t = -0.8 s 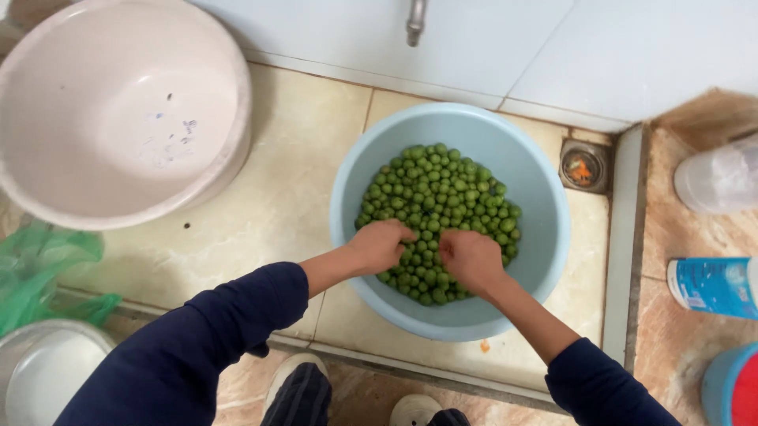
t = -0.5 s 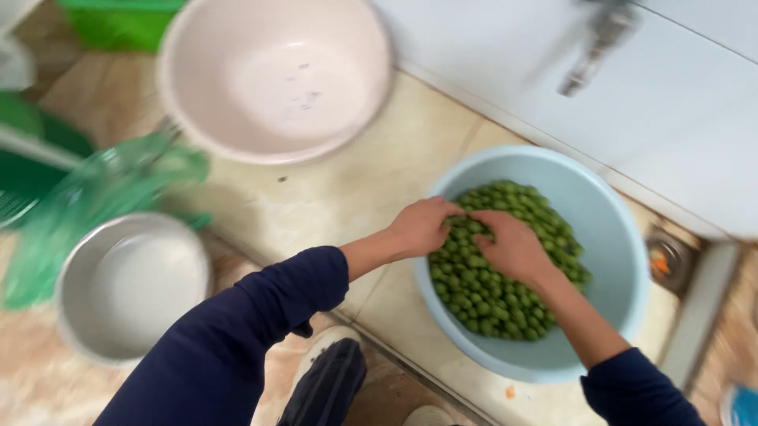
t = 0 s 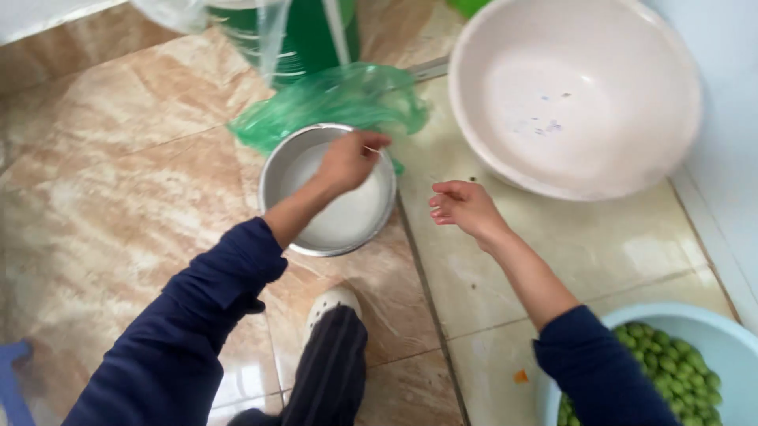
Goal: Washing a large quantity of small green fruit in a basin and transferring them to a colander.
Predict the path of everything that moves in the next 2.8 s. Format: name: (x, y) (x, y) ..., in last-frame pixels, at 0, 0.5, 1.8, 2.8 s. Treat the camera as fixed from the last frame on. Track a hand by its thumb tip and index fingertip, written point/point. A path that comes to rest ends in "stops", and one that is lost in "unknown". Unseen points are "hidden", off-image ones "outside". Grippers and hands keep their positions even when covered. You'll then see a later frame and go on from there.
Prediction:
round steel bowl of cloudy water: (328, 191) (317, 206) (441, 227) (606, 329)
left hand: (373, 156)/(387, 142) (252, 173)/(257, 165) (384, 162)/(398, 163) (621, 239)/(623, 250)
right hand: (438, 200)/(432, 193) (367, 210)/(370, 199) (519, 267)/(515, 255) outside

